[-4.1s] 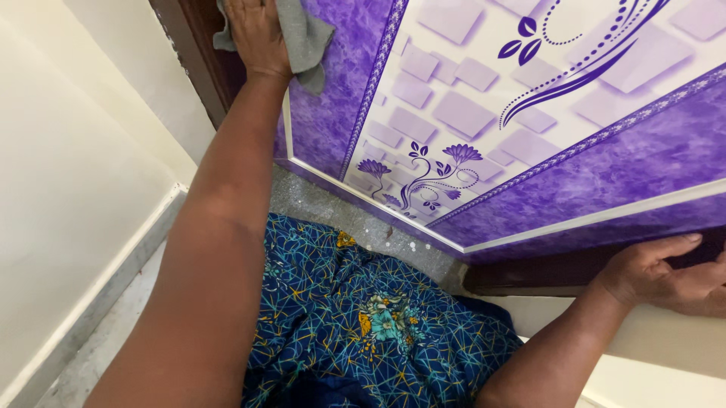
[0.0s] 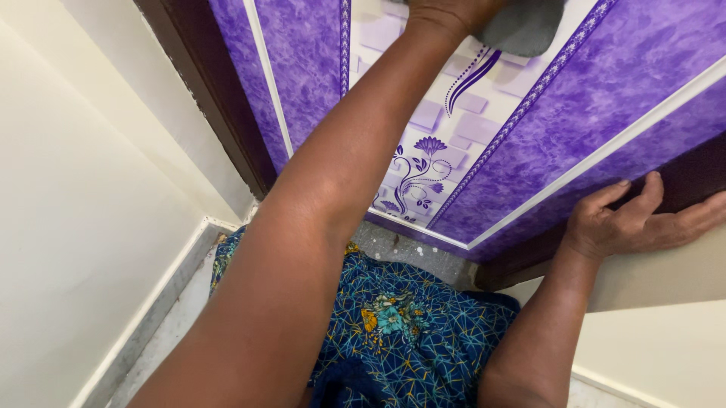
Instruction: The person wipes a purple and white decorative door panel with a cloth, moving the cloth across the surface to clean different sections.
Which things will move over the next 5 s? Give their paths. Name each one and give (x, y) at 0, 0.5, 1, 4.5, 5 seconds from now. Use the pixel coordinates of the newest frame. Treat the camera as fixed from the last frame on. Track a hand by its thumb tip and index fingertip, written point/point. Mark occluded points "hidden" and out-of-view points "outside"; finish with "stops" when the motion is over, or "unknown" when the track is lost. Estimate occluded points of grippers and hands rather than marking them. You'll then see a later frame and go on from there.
right hand: (638, 187)/(647, 176) (631, 188)/(647, 176) (627, 191)/(645, 177) (644, 198)/(662, 182) (648, 190)/(664, 179)

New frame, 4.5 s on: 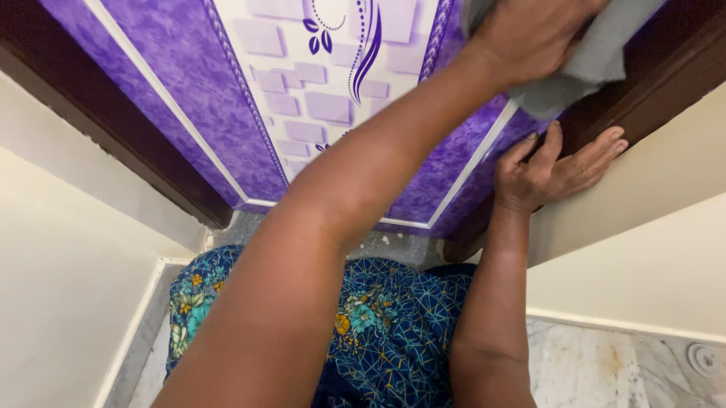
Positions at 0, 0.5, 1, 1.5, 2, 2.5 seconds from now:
gray cleaning cloth: hidden hidden (531, 17) (448, 22) outside outside
right hand: (545, 143)/(556, 125) (547, 135)/(557, 122) (482, 130)/(512, 108) (425, 76)/(479, 22) outside outside

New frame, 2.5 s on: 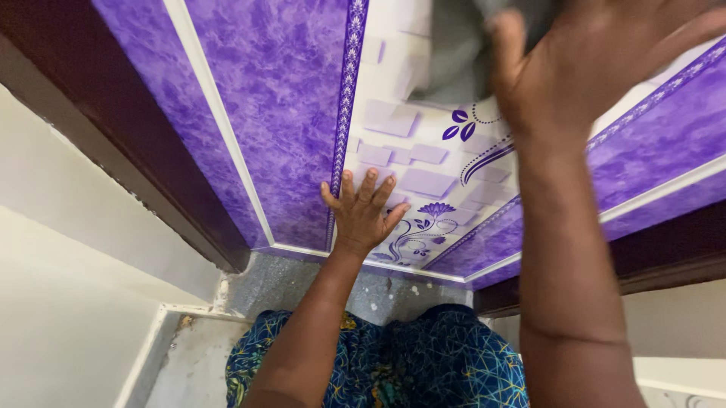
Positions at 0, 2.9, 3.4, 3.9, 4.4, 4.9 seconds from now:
gray cleaning cloth: (482, 40) (213, 73) (184, 76) (383, 45) (544, 147) (588, 195)
right hand: (484, 34)/outside (225, 99)/(216, 31) (198, 120)/(174, 60) (364, 60)/outside (489, 160)/(567, 139) (554, 193)/(629, 184)

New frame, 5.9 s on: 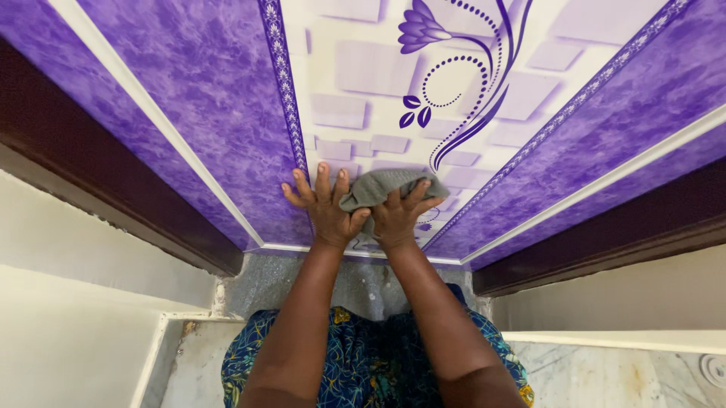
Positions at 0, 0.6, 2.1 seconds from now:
gray cleaning cloth: (391, 188) (517, 173) (356, 117)
left hand: (368, 210)/(343, 170) (368, 197)/(341, 169) (373, 190)/(347, 163)
right hand: (372, 197)/(377, 176) (466, 192)/(551, 171) (322, 145)/(342, 128)

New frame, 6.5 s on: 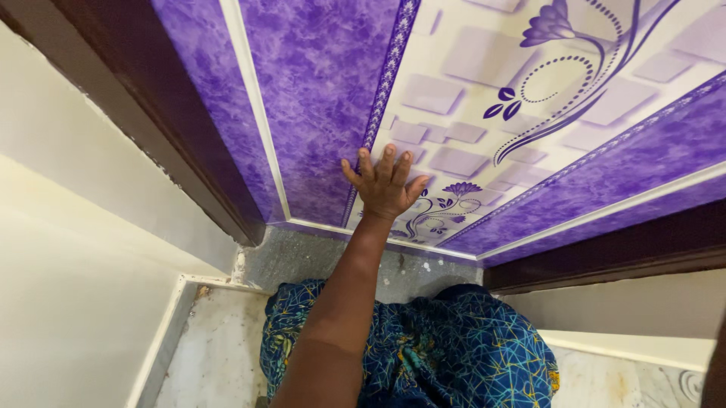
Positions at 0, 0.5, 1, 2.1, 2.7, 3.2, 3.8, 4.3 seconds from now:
gray cleaning cloth: hidden hidden (234, 60) (673, 47) (711, 161) (483, 129) (438, 127) (669, 123)
left hand: (426, 177)/(407, 151) (424, 175)/(405, 148) (419, 174)/(403, 150) (428, 179)/(410, 152) (427, 176)/(409, 149) (416, 187)/(401, 150) (395, 179)/(364, 139) (399, 166)/(366, 140)

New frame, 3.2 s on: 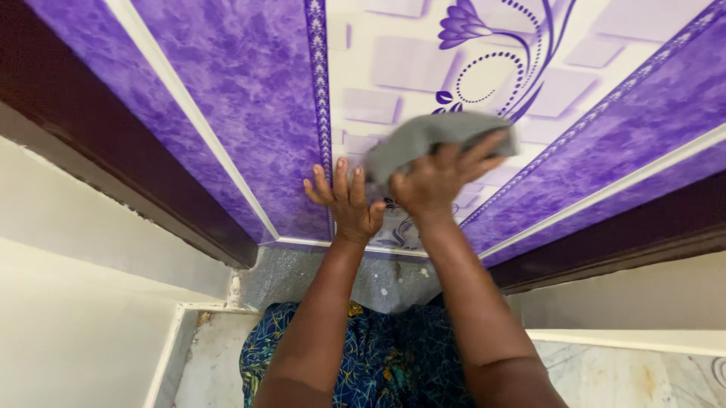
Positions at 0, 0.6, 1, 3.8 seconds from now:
gray cleaning cloth: (437, 138) (395, 140) (615, 114) (208, 71)
left hand: (381, 201)/(360, 167) (355, 197)/(321, 161) (361, 182)/(323, 161) (341, 191)/(311, 167)
right hand: (401, 151)/(430, 123) (356, 162)/(377, 139) (542, 133)/(645, 119) (195, 100)/(183, 26)

